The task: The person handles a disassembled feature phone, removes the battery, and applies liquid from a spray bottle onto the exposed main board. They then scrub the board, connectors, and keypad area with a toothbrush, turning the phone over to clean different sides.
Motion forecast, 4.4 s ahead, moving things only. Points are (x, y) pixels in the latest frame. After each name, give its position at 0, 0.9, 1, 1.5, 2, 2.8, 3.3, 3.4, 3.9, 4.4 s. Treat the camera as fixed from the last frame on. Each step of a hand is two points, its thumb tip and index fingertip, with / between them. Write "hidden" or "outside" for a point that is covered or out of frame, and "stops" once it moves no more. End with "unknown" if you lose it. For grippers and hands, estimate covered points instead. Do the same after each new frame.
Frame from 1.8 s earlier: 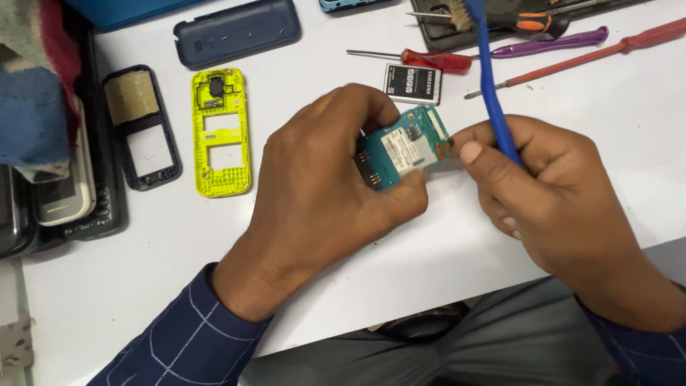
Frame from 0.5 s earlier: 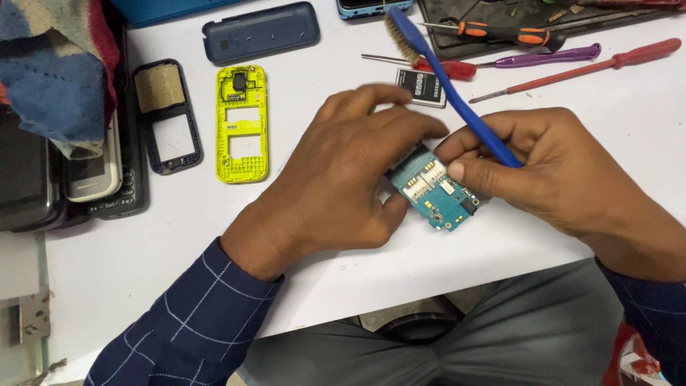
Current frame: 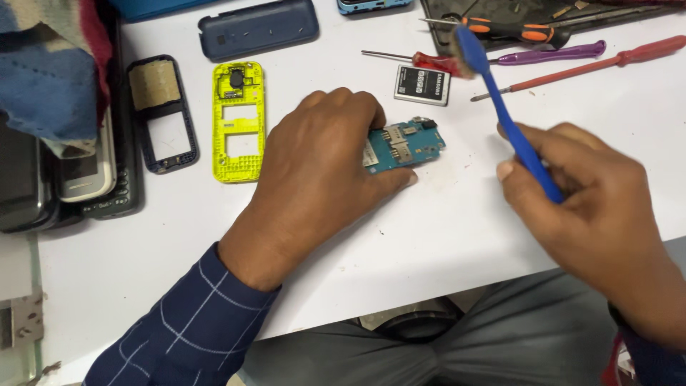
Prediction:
blue toothbrush: (506, 120) (474, 218) (470, 221) (432, 184) (465, 219) (496, 192) (485, 201) (493, 192) (485, 195) (493, 186)
left hand: (405, 179)/(376, 135) (378, 190)/(349, 154) (377, 189)/(349, 159) (377, 185)/(350, 157) stops
right hand: (504, 174)/(509, 136) (498, 259)/(486, 215) (495, 263)/(480, 218) (453, 227)/(434, 182) (490, 263)/(473, 215) (510, 233)/(503, 190) (504, 240)/(492, 194) (507, 234)/(498, 188) (506, 233)/(496, 190) (514, 229)/(504, 184)

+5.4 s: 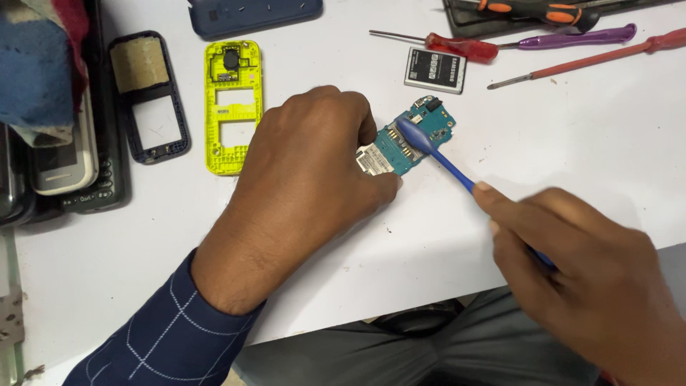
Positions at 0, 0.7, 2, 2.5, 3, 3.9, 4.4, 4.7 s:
blue toothbrush: (474, 189) (446, 186) (489, 206) (492, 201) (495, 196) (504, 192) (503, 193) (507, 189)
right hand: (501, 239)/(483, 186) (476, 238)/(455, 189) (515, 255)/(503, 210) (519, 248)/(506, 200) (522, 243)/(509, 196) (526, 241)/(515, 194) (520, 240)/(510, 194) (528, 233)/(521, 189)

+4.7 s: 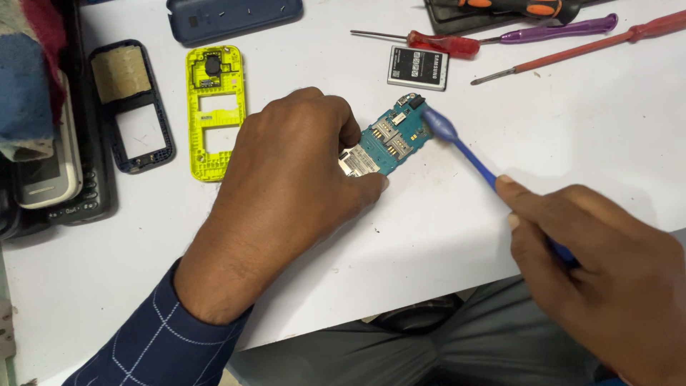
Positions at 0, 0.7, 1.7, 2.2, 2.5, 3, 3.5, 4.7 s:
teal phone circuit board: (379, 140) (378, 142) (407, 153) (419, 61) (374, 70) (322, 55) (303, 40) (304, 61)
blue toothbrush: (495, 183) (493, 183) (458, 87) (541, 18) (492, 32) outside outside (422, 42)
left hand: (370, 182)/(345, 152) (369, 180)/(344, 150) (371, 188)/(374, 122) (370, 58)/(361, 52) (377, 56)/(398, 45) outside/(382, 10) outside/(361, 0) outside/(327, 0)
right hand: (517, 226)/(509, 183) (515, 227)/(507, 182) (443, 199)/(448, 122) (427, 121)/(493, 81) (388, 134)/(427, 97) (542, 18)/(516, 37) outside (418, 45)/(431, 40)

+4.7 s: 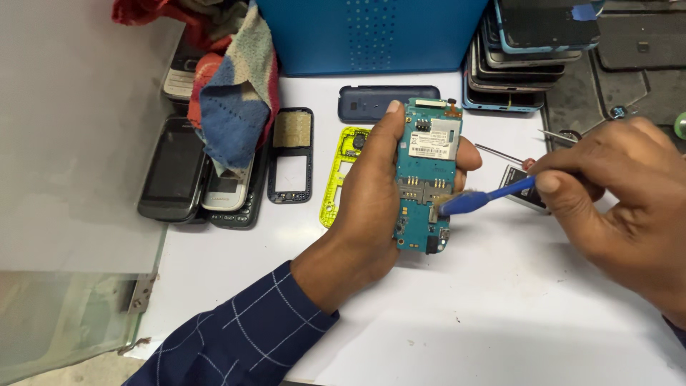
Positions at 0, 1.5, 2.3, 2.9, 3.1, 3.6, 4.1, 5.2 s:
teal phone circuit board: (427, 177) (427, 178) (459, 221) (458, 217) (455, 219) (452, 200) (445, 196) (442, 196)
blue toothbrush: (531, 182) (519, 201) (500, 228) (515, 212) (499, 231) (515, 213) (516, 203) (521, 208)
left hand: (391, 110)/(461, 139) (411, 112)/(458, 168) (473, 161)/(487, 238) (466, 157)/(482, 234) (465, 154)/(488, 231) (430, 128)/(489, 176) (415, 126)/(489, 181) (412, 122)/(489, 180)
right hand: (527, 185)/(540, 182) (516, 204)/(539, 186) (489, 249)/(522, 204) (521, 230)/(555, 180) (488, 252)/(520, 209) (510, 227)/(555, 185) (519, 213)/(568, 177) (526, 214)/(578, 176)

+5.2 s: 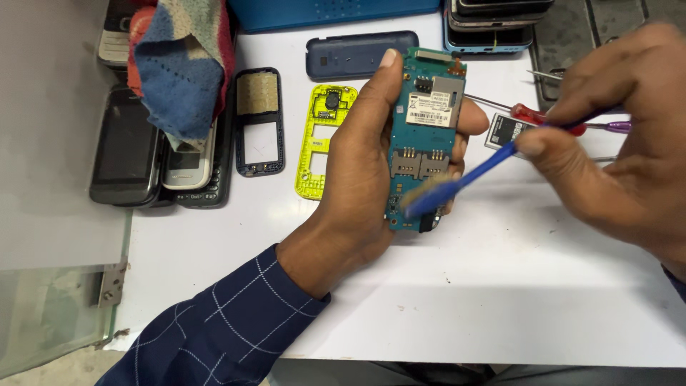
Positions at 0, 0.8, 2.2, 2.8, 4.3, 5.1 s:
teal phone circuit board: (426, 140) (430, 146) (418, 140) (412, 133) (366, 111) (390, 115)
blue toothbrush: (511, 149) (548, 125) (518, 173) (529, 150) (479, 149) (507, 127)
left hand: (386, 56)/(476, 117) (398, 64)/(469, 102) (375, 58)/(463, 116) (368, 59)/(447, 99) (300, 53)/(396, 82) (331, 48)/(422, 77)
right hand: (517, 155)/(571, 107) (559, 119)/(606, 87) (514, 189)/(550, 154) (532, 141)/(575, 109) (483, 155)/(520, 130) (512, 132)/(553, 105)

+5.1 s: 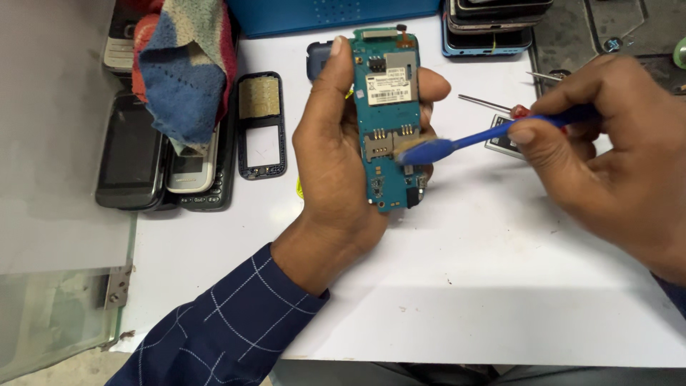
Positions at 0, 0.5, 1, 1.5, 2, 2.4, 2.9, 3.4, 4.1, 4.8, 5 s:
teal phone circuit board: (389, 119) (404, 132) (394, 124) (411, 134) (411, 142) (397, 132) (423, 148) (427, 157) (409, 143) (435, 162) (430, 159)
blue toothbrush: (506, 129) (485, 140) (517, 115) (501, 125) (501, 114) (525, 104) (563, 83) (535, 93) (544, 85) (521, 98) (522, 97)
left hand: (331, 53)/(420, 81) (348, 61)/(440, 101) (341, 57)/(441, 88) (365, 61)/(459, 98) (362, 72)/(455, 103) (344, 61)/(436, 90) (383, 70)/(472, 114) (391, 87)/(461, 130) (368, 70)/(452, 107) (402, 94)/(470, 137) (396, 83)/(463, 130)
right hand: (511, 134)/(552, 107) (488, 144)/(529, 118) (528, 121)/(571, 97) (502, 130)/(548, 108) (504, 124)/(554, 100) (526, 113)/(573, 90) (570, 91)/(609, 78) (542, 98)/(588, 87) (554, 92)/(599, 83) (520, 100)/(564, 96) (519, 102)/(568, 92)

